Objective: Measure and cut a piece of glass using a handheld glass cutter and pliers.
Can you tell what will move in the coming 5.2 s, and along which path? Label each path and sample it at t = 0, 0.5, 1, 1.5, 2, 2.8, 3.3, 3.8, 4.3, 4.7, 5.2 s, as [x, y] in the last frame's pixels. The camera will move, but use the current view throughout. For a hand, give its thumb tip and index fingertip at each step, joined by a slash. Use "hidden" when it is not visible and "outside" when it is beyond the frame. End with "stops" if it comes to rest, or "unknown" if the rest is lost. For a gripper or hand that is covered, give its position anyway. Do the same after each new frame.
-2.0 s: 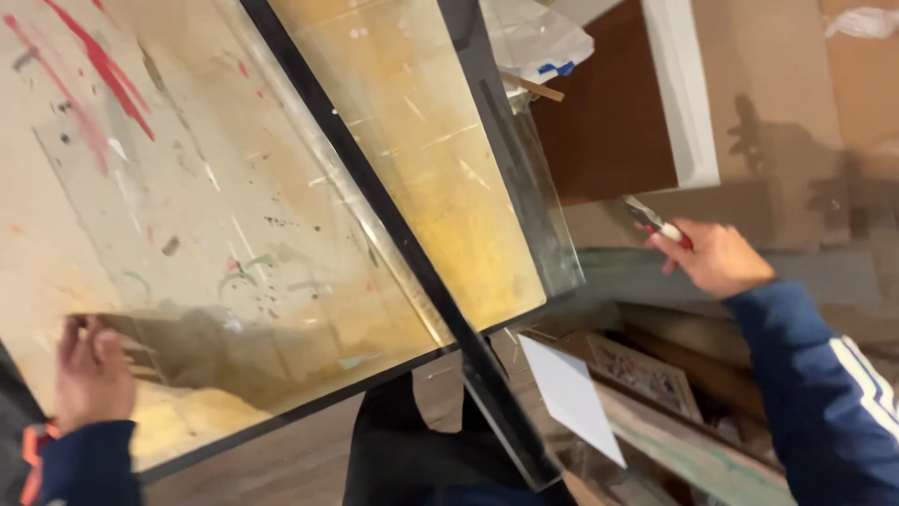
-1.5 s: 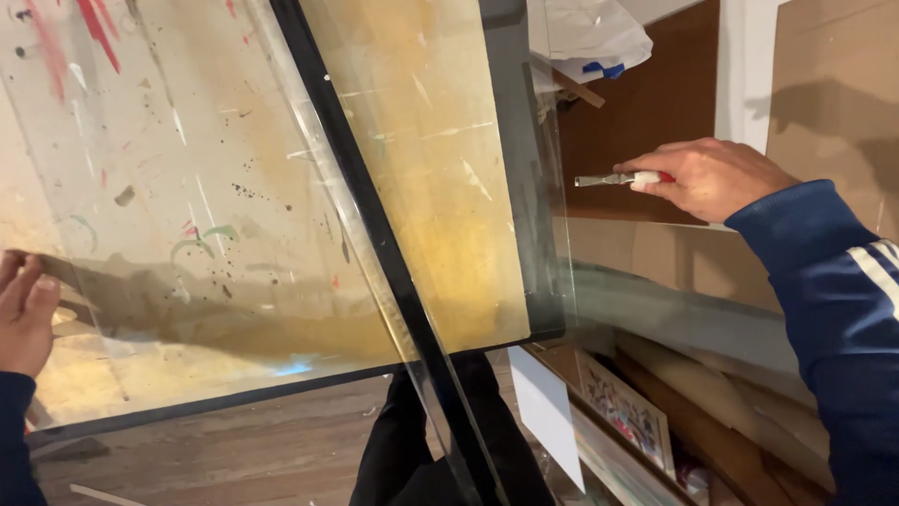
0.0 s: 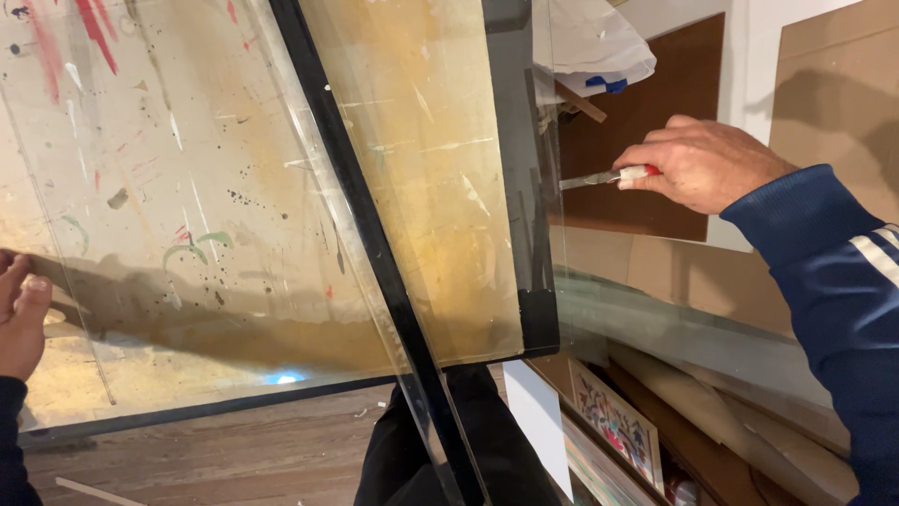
red-handled pliers with white tape: [612, 176] [611, 177] [611, 177] [619, 220] [609, 266] [612, 266] [614, 268] [615, 265] [616, 266] [611, 267] [610, 282]
right hand: [629, 186]/[624, 169] [629, 187]/[636, 180] [626, 190]/[626, 177] [648, 225]/[631, 208] [635, 276]/[616, 255] [630, 277]/[625, 257] [626, 280]/[629, 260] [619, 280]/[635, 268] [627, 279]/[630, 266] [637, 275]/[617, 244] [636, 289]/[622, 267]

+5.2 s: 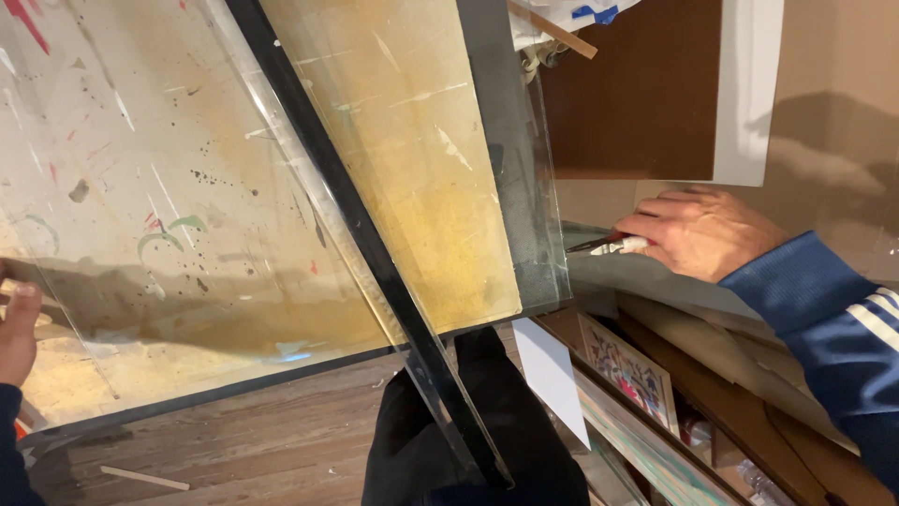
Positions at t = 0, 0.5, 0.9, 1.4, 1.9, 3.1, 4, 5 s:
left hand: [31, 289]/[25, 274] [28, 287]/[47, 286] [29, 288]/[49, 292] [30, 286]/[46, 282] [32, 289]/[44, 281] [32, 286]/[49, 277] [32, 292]/[49, 283] [33, 301]/[41, 303]
right hand: [637, 249]/[620, 228] [640, 258]/[620, 234] [634, 258]/[622, 237] [630, 265]/[627, 243] [634, 260]/[625, 242] [631, 256]/[613, 224] [637, 249]/[626, 219] [648, 266]/[624, 237]

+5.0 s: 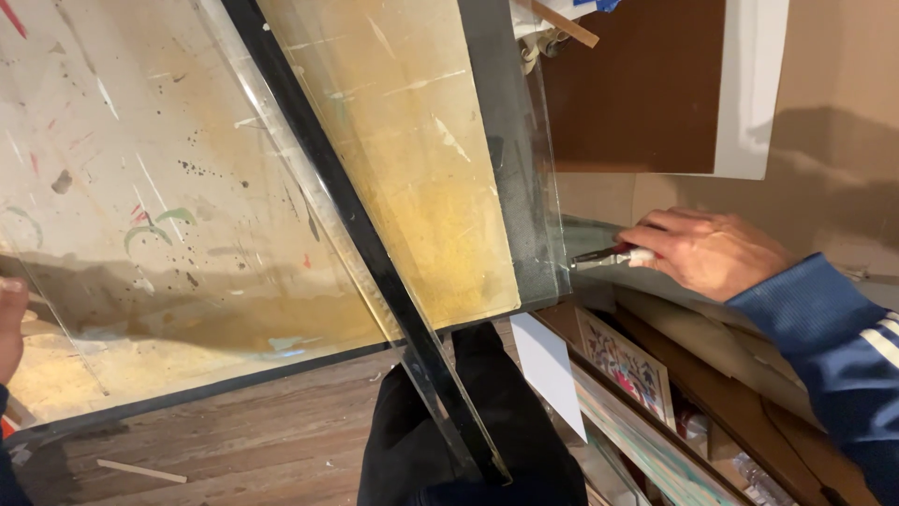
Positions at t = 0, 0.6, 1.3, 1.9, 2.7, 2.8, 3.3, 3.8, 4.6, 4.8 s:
red-handled pliers with white tape: [614, 256] [616, 186] [598, 93] [594, 97] [596, 95] [595, 95] [599, 95] [599, 9] outside outside
left hand: [21, 293]/[29, 294] [20, 290]/[37, 290] [37, 307]/[1, 288] [38, 315]/[2, 295] [41, 315]/[2, 294] [41, 316]/[3, 295] [41, 313]/[0, 291] [41, 313]/outside [43, 317]/outside [41, 317]/outside
right hand: [648, 264]/[623, 234] [650, 199]/[637, 168] [616, 101]/[615, 79] [617, 104]/[616, 87] [608, 109]/[630, 95] [605, 110]/[629, 93] [607, 110]/[624, 92] [617, 22]/[619, 4] outside outside

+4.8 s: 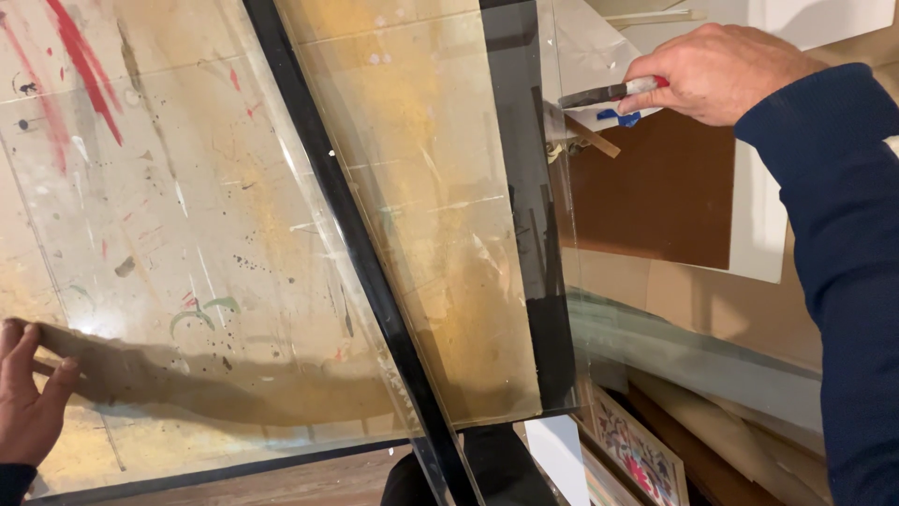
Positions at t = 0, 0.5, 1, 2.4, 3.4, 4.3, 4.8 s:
red-handled pliers with white tape: [614, 91] [611, 88] [616, 33] [613, 24] [617, 29] [623, 114] [626, 132]
left hand: [73, 360]/[29, 327] [72, 361]/[29, 326] [73, 364]/[27, 331] [79, 381]/[31, 342] [79, 377]/[28, 339] [81, 368]/[39, 332] [80, 365]/[39, 331]
right hand: [627, 110]/[642, 92] [636, 102]/[636, 83] [630, 50]/[653, 50] [628, 40]/[638, 37] [640, 43]/[635, 30] [646, 131]/[641, 105] [652, 147]/[639, 121]

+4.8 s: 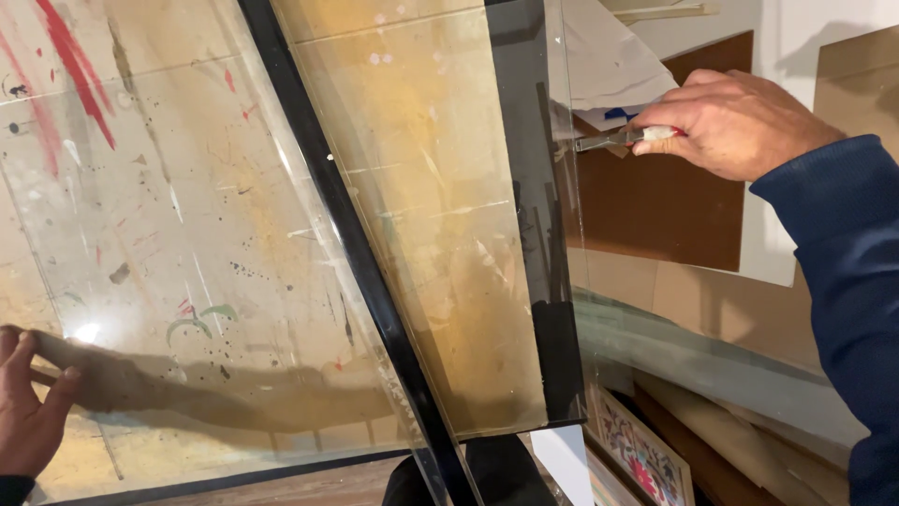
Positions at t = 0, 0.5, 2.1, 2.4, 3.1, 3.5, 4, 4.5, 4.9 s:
red-handled pliers with white tape: [628, 136] [628, 137] [668, 276] [622, 417] [549, 475] [633, 388] [639, 290] [628, 287] [627, 283]
narrow glass strip: hidden hidden [617, 258] [579, 378] [501, 446] [442, 457] [432, 437] [441, 429] [450, 431]
wooden-handled glass cutter: [44, 375] [44, 372] [49, 326] hidden hidden hidden hidden hidden hidden
left hand: [77, 369]/[36, 336] [79, 370]/[31, 334] [72, 325]/[27, 300] [257, 390]/[285, 361] outside outside outside outside outside
right hand: [654, 152]/[641, 126] [652, 153]/[643, 127] [686, 293]/[692, 259] [651, 430]/[640, 404] [582, 489]/[563, 455] [653, 403]/[644, 371] [659, 306]/[657, 273] [652, 302]/[648, 274] [654, 300]/[647, 270]

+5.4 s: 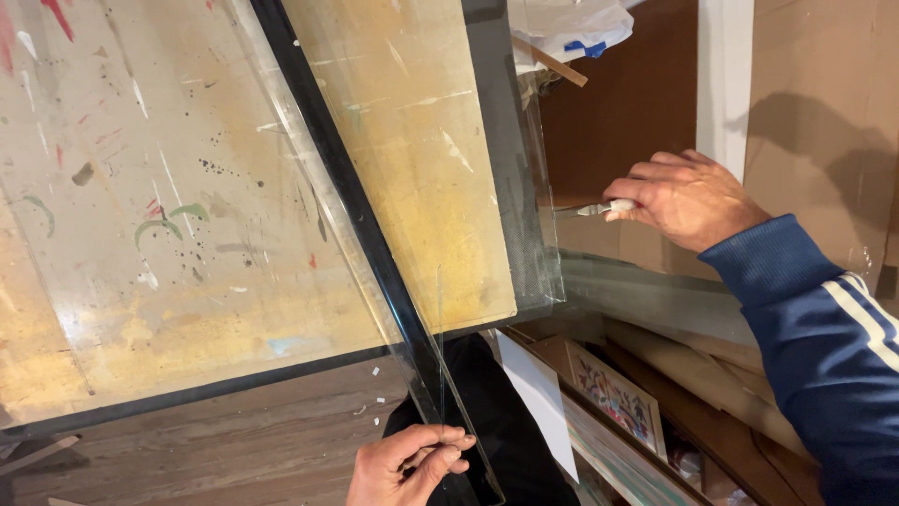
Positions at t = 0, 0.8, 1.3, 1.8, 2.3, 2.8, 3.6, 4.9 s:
right hand: [617, 220]/[615, 198] [620, 218]/[616, 198] [620, 218]/[614, 198] [621, 217]/[614, 199] [623, 217]/[612, 198] [625, 217]/[612, 194] [618, 204]/[612, 180] [618, 204]/[613, 180]

